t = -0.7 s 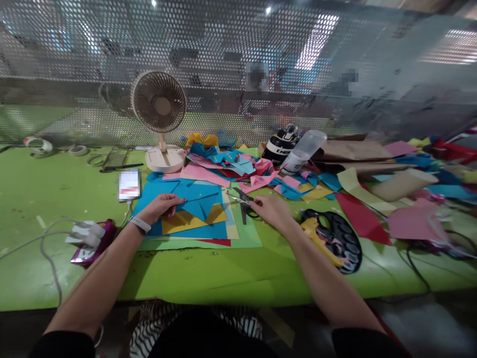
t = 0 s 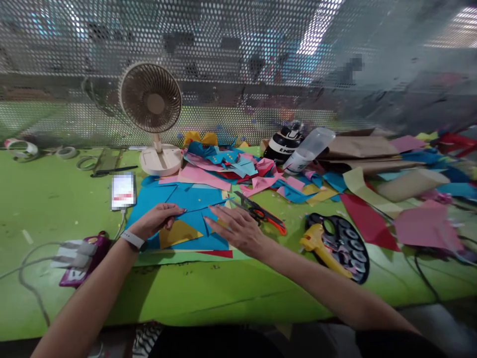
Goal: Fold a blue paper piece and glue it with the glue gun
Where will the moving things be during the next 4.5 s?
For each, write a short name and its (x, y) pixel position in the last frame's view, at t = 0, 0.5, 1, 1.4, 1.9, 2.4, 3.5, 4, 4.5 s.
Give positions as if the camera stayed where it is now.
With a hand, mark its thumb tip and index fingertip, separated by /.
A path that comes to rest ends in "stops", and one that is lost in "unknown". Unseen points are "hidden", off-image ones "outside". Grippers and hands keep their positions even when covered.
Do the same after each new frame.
left hand: (186, 210)/(180, 218) (185, 224)/(190, 218) (184, 234)/(195, 225) (185, 236)/(194, 224) (186, 235)/(195, 224) (185, 236)/(195, 225) (189, 239)/(199, 228) stops
right hand: (222, 226)/(207, 222) (212, 228)/(206, 228) (204, 224)/(207, 228) (203, 224)/(204, 228) (204, 222)/(201, 220) (202, 223)/(203, 226) (207, 225)/(205, 223) (212, 234)/(206, 226) (208, 227)/(207, 230)

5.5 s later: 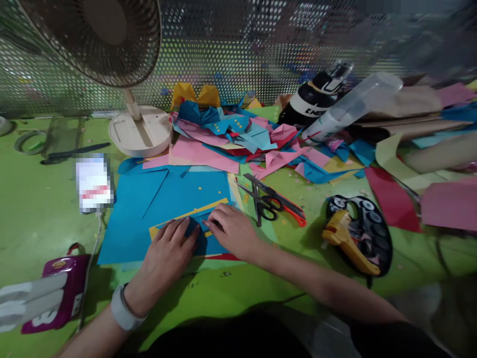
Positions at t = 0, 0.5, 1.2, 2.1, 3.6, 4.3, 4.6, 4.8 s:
folded blue paper piece: (200, 234) (200, 229) (200, 231) (199, 230) (201, 229) (203, 227) (208, 221) (207, 224)
left hand: (190, 242)/(199, 228) (185, 244)/(201, 229) (191, 244)/(200, 229) (192, 243)/(198, 229) (194, 245)/(201, 229) (203, 249)/(205, 229) stops
right hand: (206, 221)/(209, 226) (205, 218)/(208, 220) (218, 253)/(206, 237) (208, 259)/(201, 228) (215, 259)/(206, 230) (214, 257)/(207, 231) (225, 228)/(225, 226) (210, 228)/(219, 236)

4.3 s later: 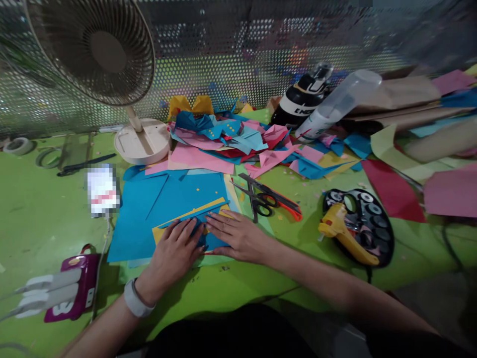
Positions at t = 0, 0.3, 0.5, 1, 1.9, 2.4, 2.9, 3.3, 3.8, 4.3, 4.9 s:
folded blue paper piece: (202, 226) (206, 220) (205, 223) (206, 223) (202, 224) (205, 227) (198, 228) (198, 230) (197, 228) (192, 228) (193, 227)
left hand: (202, 246)/(204, 227) (204, 245)/(205, 228) (204, 244)/(204, 227) (204, 244)/(204, 227) (209, 227)/(196, 244) (212, 233)/(192, 245) (195, 221)/(188, 233) (181, 234)/(194, 218) (182, 235)/(195, 217) (185, 234)/(192, 227) (189, 231)/(189, 233)
right hand: (212, 252)/(206, 229) (221, 225)/(222, 223) (208, 226)/(217, 233) (208, 229)/(222, 228) (208, 228)/(221, 230) (206, 233)/(226, 231) (211, 230)/(226, 230) (204, 238)/(225, 239) (204, 234)/(200, 225) (196, 229)/(201, 228) (196, 225)/(200, 226)

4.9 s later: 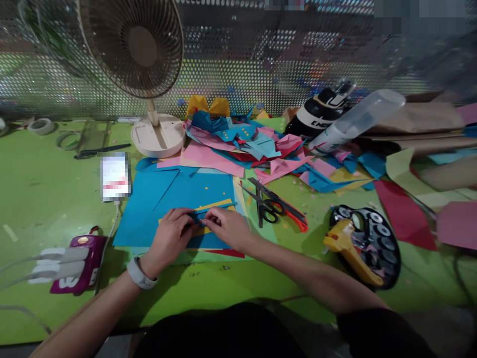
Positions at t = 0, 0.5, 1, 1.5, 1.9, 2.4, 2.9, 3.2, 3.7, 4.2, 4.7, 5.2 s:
left hand: (194, 225)/(194, 227) (193, 227)/(199, 225) (194, 234)/(200, 227) (207, 249)/(205, 223) (210, 251)/(204, 224) (210, 252)/(205, 226) (208, 251)/(204, 226) (205, 249)/(204, 226) stops
right hand: (202, 220)/(205, 222) (205, 221)/(205, 221) (214, 221)/(210, 218) (214, 237)/(207, 225) (210, 243)/(206, 226) (215, 236)/(209, 222) (216, 235)/(208, 222) (216, 235)/(209, 222) (215, 235)/(209, 221) (215, 227)/(212, 220) (204, 224)/(213, 230) (207, 226)/(213, 230)

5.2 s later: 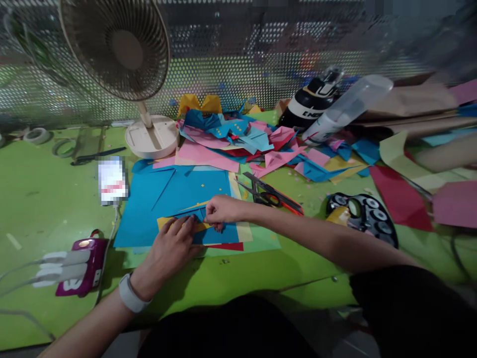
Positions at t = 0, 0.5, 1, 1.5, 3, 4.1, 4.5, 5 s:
folded blue paper piece: (199, 216) (196, 217) (197, 217) (195, 219) (191, 200) (180, 205) (192, 216) (189, 211)
left hand: (201, 246)/(199, 224) (197, 224)/(186, 239) (208, 222)/(191, 241) (196, 229)/(181, 248) (200, 204)/(194, 203) (182, 196)/(172, 201) (194, 204)/(183, 208) (194, 203)/(185, 204)
right hand: (205, 223)/(211, 226) (205, 224)/(212, 226) (204, 225)/(211, 227) (204, 225)/(212, 227) (209, 204)/(209, 204) (207, 221)/(198, 215) (207, 231)/(193, 230) (204, 229)/(201, 227)

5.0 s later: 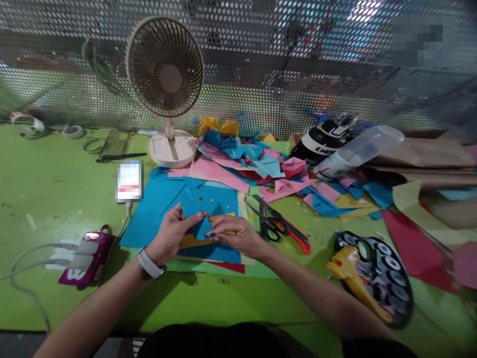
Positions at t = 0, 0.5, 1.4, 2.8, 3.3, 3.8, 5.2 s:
folded blue paper piece: (200, 221) (202, 222) (202, 221) (197, 212) (197, 213) (196, 212) (195, 209)
left hand: (206, 213)/(197, 213) (205, 213)/(197, 223) (203, 209)/(199, 221) (209, 220)/(204, 221) (211, 222)/(204, 224) (208, 221)/(188, 227) (206, 216)/(188, 223)
right hand: (212, 240)/(208, 238) (214, 223)/(215, 234) (213, 223)/(217, 232) (213, 220)/(214, 230) (213, 221)/(213, 230) (213, 221)/(214, 232) (210, 223)/(212, 231)

